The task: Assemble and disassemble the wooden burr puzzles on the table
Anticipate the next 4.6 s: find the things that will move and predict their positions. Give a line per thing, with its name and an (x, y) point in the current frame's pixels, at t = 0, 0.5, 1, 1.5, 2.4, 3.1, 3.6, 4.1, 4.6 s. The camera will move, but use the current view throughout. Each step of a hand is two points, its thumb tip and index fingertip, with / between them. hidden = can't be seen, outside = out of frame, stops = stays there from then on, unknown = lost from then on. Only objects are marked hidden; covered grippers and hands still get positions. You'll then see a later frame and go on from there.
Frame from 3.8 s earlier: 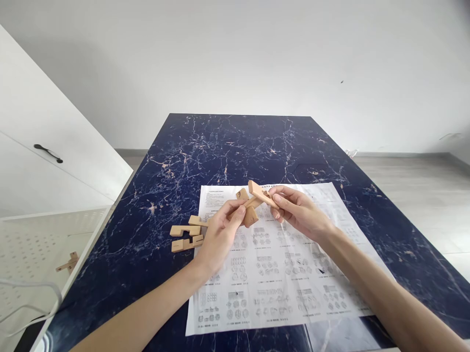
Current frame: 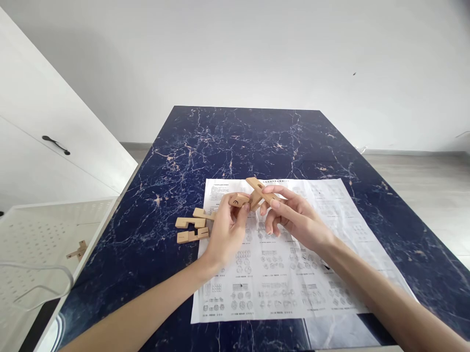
brown interlocked wooden puzzle pieces: (247, 200) (247, 203) (247, 203) (248, 204) (249, 206) (250, 206) (249, 207) (250, 208) (255, 208)
brown flat notched wooden piece: (261, 192) (259, 195) (259, 196) (256, 203) (256, 207) (260, 208) (259, 208) (261, 208) (267, 203)
left hand: (250, 203)/(250, 205) (250, 204)/(249, 205) (251, 204)/(249, 205) (246, 206)/(246, 199) (248, 198)/(251, 200) (251, 199)/(249, 206) (250, 200)/(245, 208) (250, 201)/(247, 209) (266, 218)/(272, 216)
right hand: (270, 201)/(263, 194) (272, 201)/(266, 201) (272, 202)/(275, 203) (264, 207)/(266, 217) (260, 216)/(259, 234) (262, 217)/(268, 237) (262, 216)/(269, 236) (265, 215)/(272, 234) (273, 210)/(285, 226)

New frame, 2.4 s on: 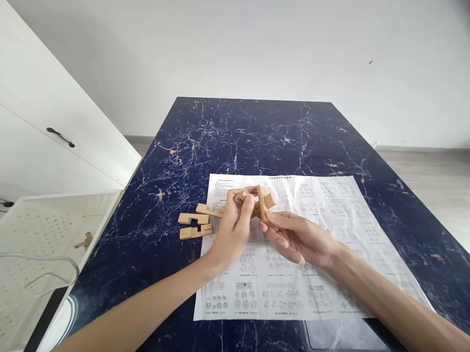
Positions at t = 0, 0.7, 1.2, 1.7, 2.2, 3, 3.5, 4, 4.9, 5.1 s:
brown flat notched wooden piece: (262, 204) (266, 205) (265, 205) (267, 205) (273, 200) (271, 199) (270, 200) (271, 199) (264, 199) (264, 201)
left hand: (254, 194)/(257, 197) (257, 196)/(254, 202) (256, 196)/(250, 205) (256, 198)/(252, 206) (272, 216)/(279, 214) (270, 217)/(260, 191) (267, 218)/(261, 188) (262, 206)/(262, 204) (257, 203)/(253, 207) (258, 203)/(256, 205)
right hand: (266, 214)/(264, 232) (269, 215)/(274, 235) (268, 214)/(275, 235) (271, 212)/(279, 233) (280, 207)/(293, 225) (280, 205)/(292, 223) (278, 204)/(291, 221) (278, 204)/(292, 221) (271, 206)/(287, 226) (271, 205)/(286, 226)

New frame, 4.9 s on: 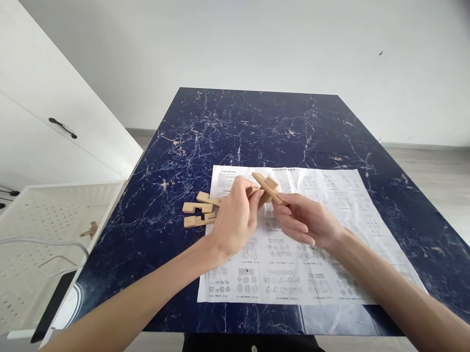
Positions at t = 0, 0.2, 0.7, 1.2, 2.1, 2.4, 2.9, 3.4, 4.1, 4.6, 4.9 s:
brown interlocked wooden puzzle pieces: (263, 194) (260, 192) (259, 189) (260, 189) (266, 189) (263, 184) (260, 181) (270, 174) (362, 172) (366, 176) (366, 176)
brown flat notched wooden piece: (267, 189) (267, 190) (265, 186) (267, 183) (265, 187) (262, 183) (258, 182) (273, 174) (359, 173) (365, 178) (365, 178)
left hand: (260, 192)/(256, 196) (261, 192)/(259, 194) (261, 195)/(261, 190) (259, 192)/(257, 189) (260, 192)/(267, 174) (257, 190)/(265, 179) (253, 193)/(253, 168) (262, 197)/(251, 161) (273, 214)/(285, 204) (226, 255)/(237, 244) (203, 234)/(183, 208)
right hand: (274, 195)/(289, 215) (273, 195)/(289, 215) (276, 190)/(290, 211) (276, 189)/(290, 209) (268, 198)/(288, 221) (266, 193)/(275, 214) (268, 189)/(274, 209) (288, 174)/(292, 198) (366, 178)/(377, 202) (368, 239)/(376, 264) (345, 283)/(347, 310)

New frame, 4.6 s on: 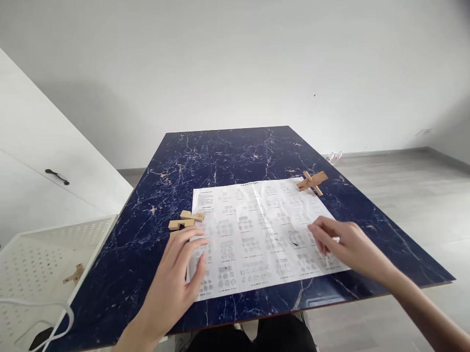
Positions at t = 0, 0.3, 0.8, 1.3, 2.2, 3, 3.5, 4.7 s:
pale wooden block with narrow neck: (192, 216) (192, 216) (194, 216) (194, 216) (254, 213) (251, 213) (245, 210) (248, 210)
pale notched wooden block: (181, 224) (181, 224) (186, 224) (185, 223) (245, 221) (239, 222) (225, 210) (215, 178)
pale notched wooden block with line mark: (184, 234) (184, 234) (186, 233) (186, 231) (247, 228) (243, 230) stops
left hand: (203, 254)/(210, 244) (187, 243)/(170, 224) (201, 232)/(191, 212) (204, 233)/(191, 218) (266, 238)/(253, 210) (233, 223)/(232, 221) (222, 206)/(221, 215) (212, 199)/(207, 187)
right hand: (308, 226)/(322, 246) (291, 260)/(302, 286) (293, 257)/(299, 280) (292, 258)/(297, 280) (290, 253)/(296, 277) (257, 203)/(254, 205) (255, 211)/(252, 206) (248, 212)/(247, 213)

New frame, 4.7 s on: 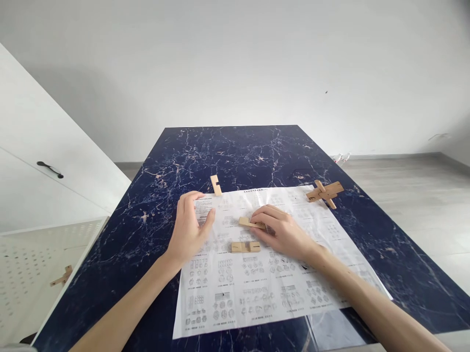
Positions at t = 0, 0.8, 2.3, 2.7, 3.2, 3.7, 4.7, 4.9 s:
pale wooden block with narrow neck: (252, 224) (255, 215) (257, 208) (259, 203) (257, 207) (257, 214) (244, 223) (243, 223)
pale notched wooden block: (216, 185) (222, 186) (225, 207) stops
pale notched wooden block with line mark: (245, 246) (245, 246) (247, 249) (236, 232) (233, 225) (245, 215) (243, 227) (243, 228)
left hand: (211, 210)/(206, 196) (232, 196)/(222, 175) (259, 258)/(251, 249) (243, 221)/(249, 232) (248, 228)/(252, 228) (247, 223)/(259, 220) (256, 234)/(244, 213) (256, 237)/(243, 214)
right hand: (252, 227)/(250, 228) (256, 219)/(252, 216) (258, 211)/(259, 206) (266, 200)/(262, 209) (267, 200)/(263, 218) (264, 214)/(255, 220) (254, 226)/(249, 218) (252, 228)/(251, 219)

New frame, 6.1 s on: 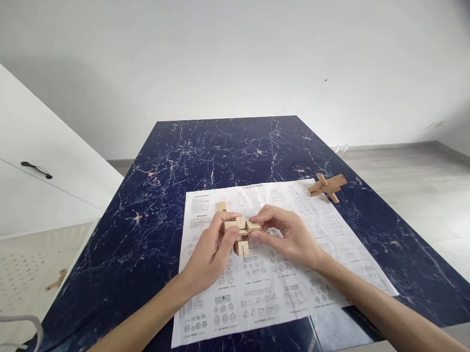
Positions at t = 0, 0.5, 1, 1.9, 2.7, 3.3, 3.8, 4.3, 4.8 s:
pale wooden block with narrow neck: (242, 227) (241, 232) (241, 229) (219, 208) (216, 207) (225, 212) (229, 216) (230, 216) (232, 219)
pale notched wooden block: (222, 206) (222, 206) (222, 206) hidden (234, 225) (250, 213) (258, 205) (260, 204) (249, 225)
pale notched wooden block with line mark: (242, 239) (239, 245) (243, 241) (222, 216) (217, 217) (228, 215) (233, 222) (234, 222) (237, 227)
left hand: (238, 224)/(242, 223) (236, 229)/(241, 228) (239, 219)/(246, 230) (214, 202)/(222, 207) (214, 200)/(218, 214) (240, 220)/(233, 205) (248, 236)/(234, 208) (247, 239)/(236, 208) (252, 240)/(238, 209)
right hand: (250, 235)/(251, 226) (248, 240)/(250, 232) (251, 230)/(250, 231) (248, 229)/(246, 229) (238, 237)/(232, 223) (247, 218)/(248, 209) (266, 199)/(260, 203) (265, 198)/(255, 204) (257, 208)/(256, 224)

